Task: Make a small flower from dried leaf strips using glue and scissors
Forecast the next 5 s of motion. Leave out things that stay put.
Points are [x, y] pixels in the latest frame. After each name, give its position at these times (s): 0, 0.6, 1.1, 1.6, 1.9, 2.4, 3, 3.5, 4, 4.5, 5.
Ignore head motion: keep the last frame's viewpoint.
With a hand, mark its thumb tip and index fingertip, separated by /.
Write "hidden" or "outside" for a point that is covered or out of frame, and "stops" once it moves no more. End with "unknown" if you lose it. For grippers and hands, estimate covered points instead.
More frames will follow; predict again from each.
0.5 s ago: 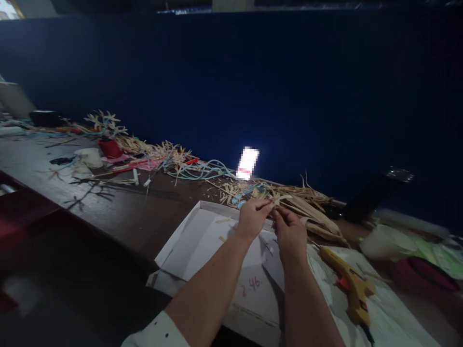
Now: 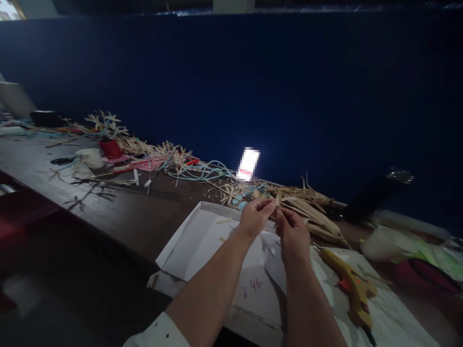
small dried leaf strip flower: [277, 203] [277, 201] [276, 200] [277, 201] [278, 201] [276, 201] [284, 211] [285, 212] [285, 211] [278, 201] [275, 202]
left hand: [276, 202]/[277, 200] [276, 201]/[275, 202] [276, 202]/[275, 200] [277, 204]/[277, 202] [276, 203]/[277, 203] [275, 203]/[275, 201] [283, 212]/[284, 211] [287, 215]/[286, 214] [284, 214]/[285, 214] [277, 204]/[275, 203] [244, 185]/[243, 184]
right hand: [277, 210]/[277, 209] [272, 210]/[272, 211] [272, 211]/[271, 211] [271, 210]/[271, 212] [272, 210]/[271, 212] [271, 211]/[271, 209] [289, 209]/[289, 209] [290, 209]/[290, 211] [289, 209]/[290, 211] [290, 208]/[287, 205] [323, 214]/[310, 213]

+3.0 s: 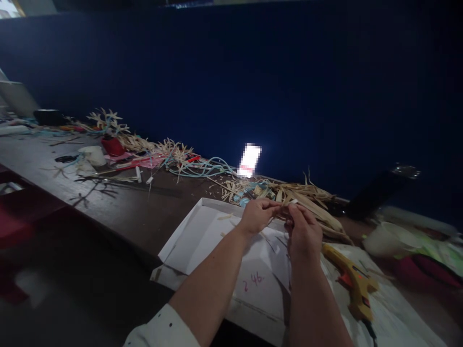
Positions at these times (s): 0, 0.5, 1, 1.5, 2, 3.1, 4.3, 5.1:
small dried leaf strip flower: [285, 206] [286, 208] [286, 207] [280, 196] [276, 198] [262, 197] [268, 191] [282, 201]
left hand: [284, 207]/[285, 207] [288, 210]/[287, 210] [285, 210]/[286, 210] [278, 200]/[276, 199] [245, 181]/[244, 180] [246, 180]/[245, 179] [269, 193]/[267, 192] [278, 203]/[278, 200]
right hand: [290, 204]/[290, 205] [291, 204]/[291, 206] [290, 205]/[291, 206] [291, 203]/[288, 200] [325, 209]/[312, 209] [268, 207]/[266, 208] [271, 208]/[272, 205] [287, 204]/[290, 206]

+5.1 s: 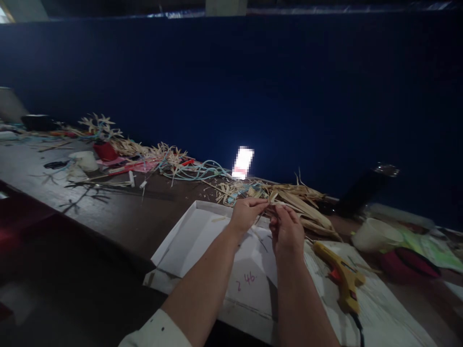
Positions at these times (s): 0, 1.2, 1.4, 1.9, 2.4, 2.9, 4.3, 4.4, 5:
left hand: [269, 203]/[269, 200] [271, 209]/[272, 207] [271, 209]/[272, 207] [273, 212]/[272, 208] [275, 214]/[272, 209] [274, 215]/[273, 210] [270, 212]/[271, 208] stops

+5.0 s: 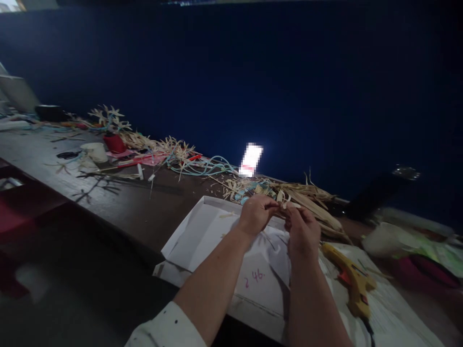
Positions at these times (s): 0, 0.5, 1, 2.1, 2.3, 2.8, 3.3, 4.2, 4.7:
left hand: [278, 208]/[281, 207] [288, 208]/[284, 205] [286, 207]/[284, 204] [280, 205]/[282, 203] [281, 206]/[283, 204] [283, 206]/[285, 201] [284, 209]/[286, 203] [284, 208]/[285, 206] [278, 204]/[279, 202]
right hand: [289, 202]/[289, 210] [291, 204]/[294, 212] [290, 203]/[292, 208] [291, 207]/[294, 205] [292, 206]/[294, 206] [292, 205]/[292, 210] [291, 205]/[292, 209] [291, 207]/[292, 211] [284, 205]/[284, 201]

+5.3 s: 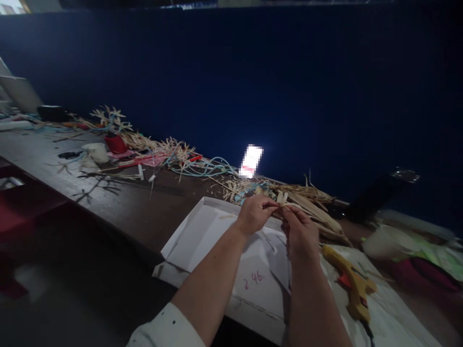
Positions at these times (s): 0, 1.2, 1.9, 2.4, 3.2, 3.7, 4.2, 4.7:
left hand: [277, 207]/[281, 206] [274, 193]/[273, 200] [280, 201]/[274, 209] [280, 201]/[274, 204] [275, 198]/[275, 200] stops
right hand: [283, 207]/[284, 207] [282, 207]/[285, 206] [282, 207]/[286, 205] [280, 207]/[283, 206] [275, 208]/[277, 206] stops

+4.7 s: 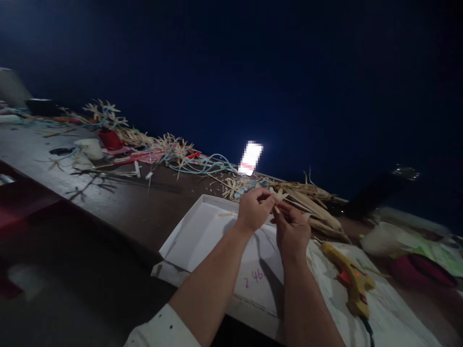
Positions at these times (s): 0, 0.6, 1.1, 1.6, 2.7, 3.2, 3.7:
small dried leaf strip flower: [278, 198] [288, 199] [293, 201] [293, 199] [287, 195] [285, 194] [284, 197]
left hand: [275, 195]/[274, 199] [279, 204]/[285, 200] [278, 209]/[290, 200] [280, 208]/[290, 200] [280, 205]/[284, 200] [278, 201]/[277, 197] [281, 207]/[284, 203]
right hand: [276, 205]/[276, 202] [285, 203]/[287, 203] [287, 205]/[291, 207] [286, 204]/[289, 204] [284, 203]/[287, 198] [296, 202]/[295, 200] [285, 204]/[286, 201]

